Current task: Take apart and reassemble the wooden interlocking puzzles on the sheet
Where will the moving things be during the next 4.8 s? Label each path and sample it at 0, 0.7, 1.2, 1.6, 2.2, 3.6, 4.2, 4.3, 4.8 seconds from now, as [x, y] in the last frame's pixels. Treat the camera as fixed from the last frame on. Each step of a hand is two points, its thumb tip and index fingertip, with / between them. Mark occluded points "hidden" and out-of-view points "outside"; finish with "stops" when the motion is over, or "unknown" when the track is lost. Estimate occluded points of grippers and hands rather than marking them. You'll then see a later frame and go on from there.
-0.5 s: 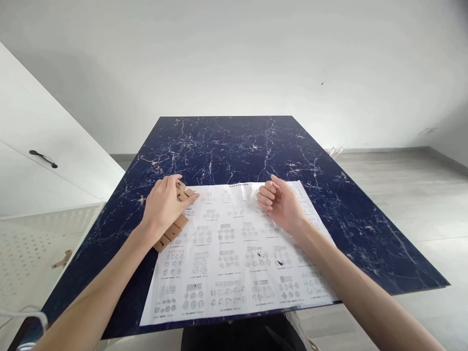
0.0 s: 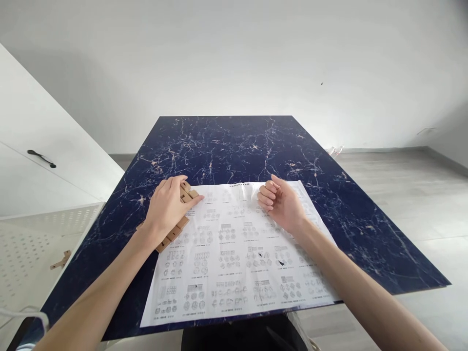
pale notched wooden bar marked 2: [192, 193] [230, 220] [232, 223] [233, 224] [232, 223] [233, 232] stops
pale notched wooden key bar: [186, 196] [223, 224] [225, 226] [225, 226] [223, 224] [226, 227] stops
flat brown slat with C-shaped notch: [163, 244] [163, 244] [163, 244] [163, 244] [163, 244] [163, 244] [160, 244] [161, 243] [176, 242]
left hand: [203, 197]/[188, 179] [242, 238]/[237, 206] [245, 242]/[239, 209] [242, 243]/[236, 207] [239, 241]/[234, 208] [157, 219]/[164, 208] [179, 251]/[171, 207] [180, 251]/[170, 207] [196, 248]/[186, 207]
right hand: [269, 176]/[278, 194] [267, 176]/[277, 194] [265, 178]/[276, 195] [265, 178]/[276, 195] [261, 180]/[273, 196] [253, 192]/[266, 206] [236, 245]/[233, 217] [233, 252]/[228, 220] [221, 251]/[215, 218]

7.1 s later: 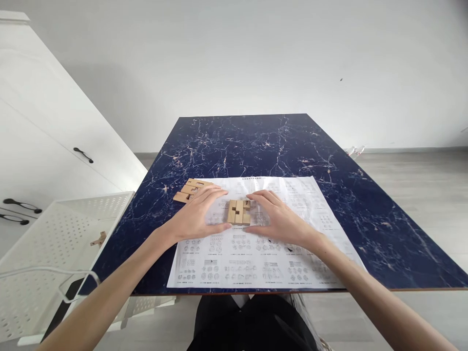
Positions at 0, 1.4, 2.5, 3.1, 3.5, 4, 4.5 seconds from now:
pale notched wooden bar marked 1: [232, 212] [234, 181] [248, 184] [248, 187] [248, 186] [248, 188] [248, 192]
pale notched wooden bar marked 2: [246, 212] [277, 171] [254, 180] stops
left hand: [232, 226]/[230, 194] [238, 180]/[246, 185] [251, 188]/[251, 188] [254, 194]/[252, 186] [253, 193]/[252, 185] [253, 195]/[252, 186] [254, 199]/[253, 191]
right hand: [246, 228]/[243, 198] [278, 166]/[268, 176] [259, 187]/[255, 192] [256, 187]/[257, 184] [258, 187]/[251, 179] [258, 187]/[252, 179] [261, 183]/[253, 186]

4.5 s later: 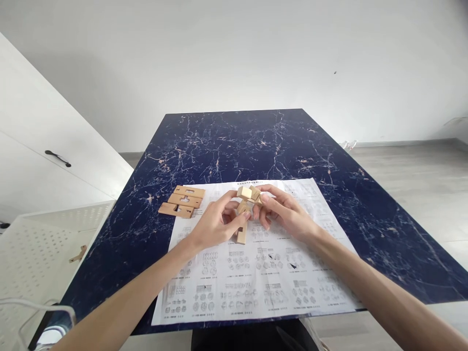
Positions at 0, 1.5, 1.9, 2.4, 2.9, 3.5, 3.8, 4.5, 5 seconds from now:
pale notched wooden bar marked 1: [245, 204] [250, 212] [251, 213] [250, 213] [249, 211] [230, 189] [230, 189] [236, 195] [237, 196]
pale notched wooden bar marked 2: [250, 195] [250, 206] [251, 206] [249, 207] [249, 206] [228, 184] [228, 184] [235, 190] [235, 191]
pale notched wooden key bar: [241, 232] [241, 232] [241, 232] [241, 232] [241, 232] [243, 229] [246, 226] [256, 200] [255, 197]
left hand: [254, 214]/[251, 203] [262, 234]/[254, 201] [263, 236]/[255, 202] [263, 237]/[253, 205] [260, 234]/[252, 204] [243, 200]/[228, 179] [244, 200]/[228, 177] [248, 208]/[237, 183] [250, 207]/[237, 183]
right hand: [260, 195]/[251, 197] [254, 198]/[257, 215] [255, 199]/[258, 216] [254, 199]/[256, 216] [253, 199]/[256, 215] [241, 239]/[244, 211] [242, 246]/[242, 218] [253, 216]/[255, 191] [253, 204]/[254, 191]

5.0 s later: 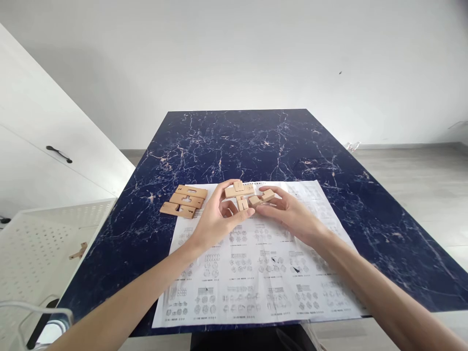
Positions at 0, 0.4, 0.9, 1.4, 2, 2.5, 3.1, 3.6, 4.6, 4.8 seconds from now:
pale notched wooden bar marked 1: [241, 196] [244, 200] [246, 202] [247, 205] [248, 208] [248, 210] [246, 209] [251, 219] [308, 188] [316, 195]
pale notched wooden bar marked 2: [239, 191] [242, 194] [242, 197] [242, 201] [244, 202] [244, 204] [246, 198] [252, 208] [306, 182] [316, 191]
pale notched wooden key bar: [261, 198] [255, 201] [256, 203] [257, 204] [257, 204] [254, 206] [244, 200] [251, 210] [309, 186] [318, 194]
left hand: [254, 208]/[240, 183] [258, 214]/[243, 186] [260, 218]/[245, 189] [255, 216]/[247, 191] [258, 220]/[249, 195] [255, 223]/[249, 197] [260, 223]/[248, 195] [263, 243]/[258, 203] [198, 208]/[194, 184] [183, 207]/[180, 184]
right hand: [257, 205]/[258, 191] [259, 200]/[255, 194] [259, 209]/[261, 205] [257, 208]/[263, 210] [258, 208]/[265, 211] [256, 211]/[262, 215] [262, 205]/[264, 204] [262, 210]/[275, 227] [322, 183]/[328, 212] [330, 189]/[338, 218]

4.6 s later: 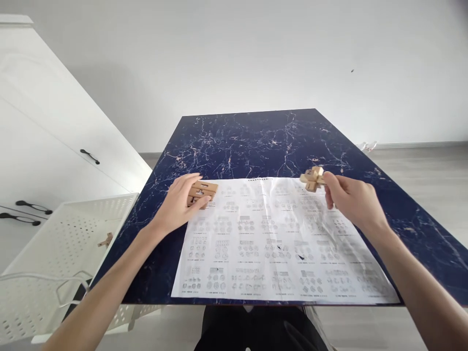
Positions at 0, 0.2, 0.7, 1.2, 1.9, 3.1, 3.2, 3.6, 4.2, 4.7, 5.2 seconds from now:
pale notched wooden bar marked 1: [312, 181] [321, 188] [330, 189] stops
pale notched wooden bar marked 2: [311, 175] [321, 184] [333, 190] stops
pale notched wooden key bar: [313, 179] [323, 187] [329, 190] stops
flat brown slat with closed slot: [205, 186] [204, 187] [225, 192] [267, 214] [264, 216] [295, 216] [294, 214] [294, 208] [284, 207] [280, 211] [269, 216]
flat brown slat with cross notch: [202, 194] [200, 195] [222, 201] [264, 226] [266, 229] [266, 229] [266, 229] [266, 229] [266, 229] [266, 229] hidden
flat brown slat with C-shaped notch: [196, 202] [194, 203] [215, 211] [256, 238] [250, 240] [269, 226] [277, 219] [278, 213] [272, 211] stops
left hand: [209, 198]/[205, 178] [196, 198]/[193, 178] [219, 209]/[214, 184] [265, 241]/[252, 204] [244, 245]/[244, 223] [256, 224]/[254, 237] [263, 218]/[262, 232] [267, 214]/[266, 228] stops
right hand: [326, 175]/[332, 204] [334, 182]/[343, 210] [304, 239]/[315, 255] [306, 238]/[313, 252] [281, 221]/[276, 214] [299, 222]/[295, 230] [298, 221]/[291, 226] [297, 225]/[288, 207] [291, 234]/[291, 204] [286, 237]/[285, 207] [279, 241]/[275, 211]

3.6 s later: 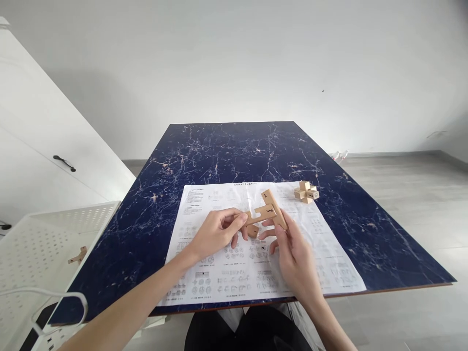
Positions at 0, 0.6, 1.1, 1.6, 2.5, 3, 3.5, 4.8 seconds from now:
flat brown slat with closed slot: [274, 210] [265, 208] [260, 212] [252, 217] [249, 221] [232, 199] [239, 206] [274, 247]
flat brown slat with cross notch: [251, 231] [251, 231] [251, 231] hidden hidden [245, 228] [257, 244] [262, 241]
flat brown slat with C-shaped notch: [260, 214] [254, 213] [254, 215] [256, 215] [258, 217] [238, 194] [246, 203] [266, 245]
left hand: [251, 216]/[250, 230] [249, 215]/[252, 229] [249, 215]/[251, 231] [251, 215]/[253, 233] [250, 219]/[248, 237] [232, 200]/[236, 212] [236, 206]/[242, 212] [253, 236]/[255, 245]
right hand: [278, 225]/[270, 210] [273, 235]/[272, 206] [269, 238]/[265, 209] [263, 242]/[257, 213] [258, 246]/[249, 223] [251, 234]/[251, 223] [268, 242]/[269, 244] [261, 217]/[260, 228]

